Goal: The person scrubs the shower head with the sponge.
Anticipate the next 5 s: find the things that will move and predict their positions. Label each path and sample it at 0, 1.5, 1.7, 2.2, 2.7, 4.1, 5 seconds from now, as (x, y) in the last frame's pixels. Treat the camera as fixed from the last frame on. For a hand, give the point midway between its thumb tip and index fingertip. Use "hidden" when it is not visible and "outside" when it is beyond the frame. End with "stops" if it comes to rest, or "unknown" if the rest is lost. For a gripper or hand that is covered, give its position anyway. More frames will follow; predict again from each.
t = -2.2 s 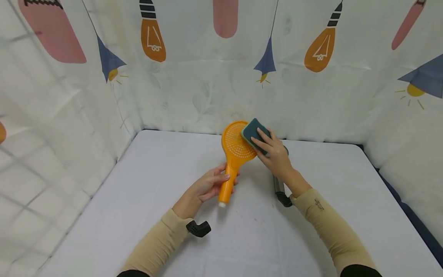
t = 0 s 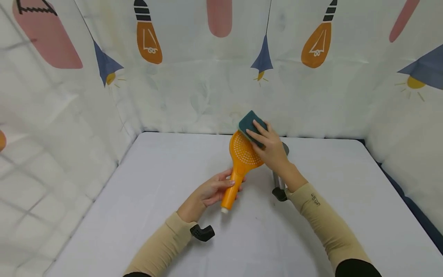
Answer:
orange shower head: (242, 164) (241, 166) (243, 164) (244, 161) (238, 160) (246, 162) (238, 154)
green two-layer sponge: (254, 129) (242, 140) (256, 131) (230, 151) (263, 129) (233, 151) (270, 134)
right hand: (243, 138) (234, 152) (244, 141) (225, 165) (251, 135) (227, 164) (261, 139)

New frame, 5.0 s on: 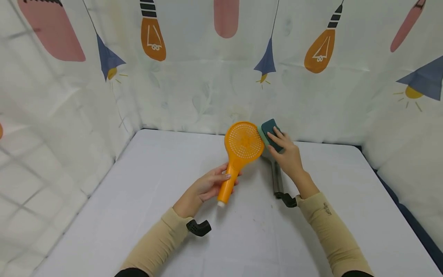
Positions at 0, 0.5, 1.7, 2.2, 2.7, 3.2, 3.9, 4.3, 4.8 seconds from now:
orange shower head: (239, 155) (233, 153) (243, 164) (243, 167) (244, 168) (245, 162) (238, 159) (241, 159) (242, 168)
green two-layer sponge: (271, 136) (249, 153) (253, 133) (253, 139) (254, 137) (274, 135) (250, 155) (252, 142) (250, 141)
left hand: (228, 171) (227, 166) (234, 175) (234, 178) (235, 179) (233, 178) (231, 173) (232, 173) (235, 179)
right hand: (262, 141) (241, 164) (243, 144) (245, 149) (246, 147) (264, 141) (243, 168) (244, 155) (241, 150)

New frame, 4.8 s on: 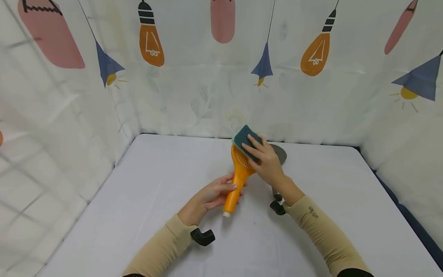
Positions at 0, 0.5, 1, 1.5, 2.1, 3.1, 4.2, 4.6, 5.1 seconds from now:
orange shower head: (241, 170) (241, 164) (233, 157) (231, 153) (230, 157) (240, 159) (236, 155) (242, 163) (243, 166)
green two-layer sponge: (248, 143) (263, 137) (250, 156) (253, 154) (252, 152) (273, 136) (256, 148) (237, 157) (234, 157)
left hand: (234, 181) (230, 179) (228, 170) (224, 167) (223, 166) (230, 174) (230, 170) (234, 177) (235, 179)
right hand: (239, 153) (252, 144) (244, 165) (248, 165) (245, 162) (268, 142) (247, 157) (232, 171) (228, 167)

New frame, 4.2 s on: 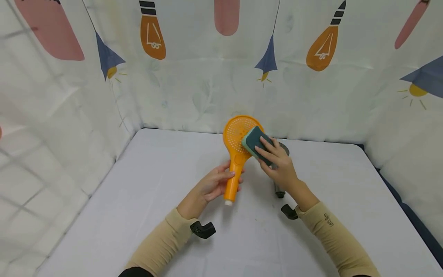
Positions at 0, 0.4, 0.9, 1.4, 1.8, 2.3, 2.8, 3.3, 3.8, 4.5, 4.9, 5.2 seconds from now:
orange shower head: (239, 152) (245, 161) (245, 163) (237, 155) (235, 157) (230, 157) (224, 153) (219, 153) stops
green two-layer sponge: (259, 145) (240, 154) (237, 154) (261, 136) (260, 142) (264, 145) (260, 150) (256, 155) (242, 162) (246, 166) (241, 175) (245, 176)
left hand: (232, 167) (236, 174) (237, 176) (232, 170) (233, 174) (230, 169) (225, 165) (210, 152) stops
right hand: (250, 154) (235, 168) (231, 164) (252, 146) (252, 150) (256, 152) (255, 158) (249, 164) (235, 172) (240, 179) (234, 188) (239, 188)

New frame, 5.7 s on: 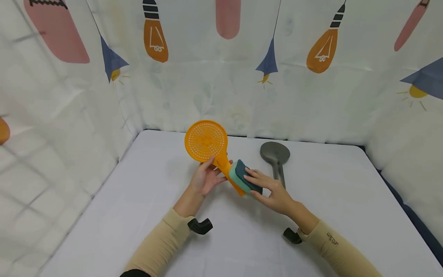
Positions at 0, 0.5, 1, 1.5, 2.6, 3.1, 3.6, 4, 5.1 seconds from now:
orange shower head: (213, 150) (221, 153) (226, 158) (219, 152) (220, 155) (225, 159) (220, 156) (216, 152) (208, 149)
green two-layer sponge: (244, 178) (244, 164) (248, 148) (243, 162) (243, 159) (246, 152) (243, 163) (244, 173) (252, 178)
left hand: (209, 154) (218, 158) (222, 161) (215, 156) (217, 158) (222, 162) (217, 159) (212, 155) (203, 150)
right hand: (240, 186) (239, 166) (243, 150) (237, 167) (238, 159) (242, 153) (239, 166) (238, 174) (247, 181)

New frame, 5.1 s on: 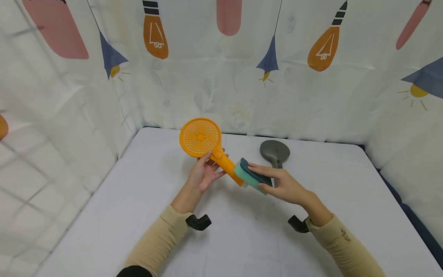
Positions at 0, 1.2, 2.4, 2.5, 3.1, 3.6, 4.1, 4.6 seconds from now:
orange shower head: (208, 147) (215, 146) (222, 150) (222, 150) (218, 146) (214, 144) (210, 146) (215, 144)
green two-layer sponge: (252, 176) (254, 173) (243, 172) (242, 171) (243, 178) (249, 169) stops
left hand: (203, 148) (206, 147) (215, 152) (214, 151) (211, 149) (207, 147) (209, 149) (207, 146)
right hand: (247, 179) (250, 179) (239, 183) (238, 182) (240, 187) (246, 179) stops

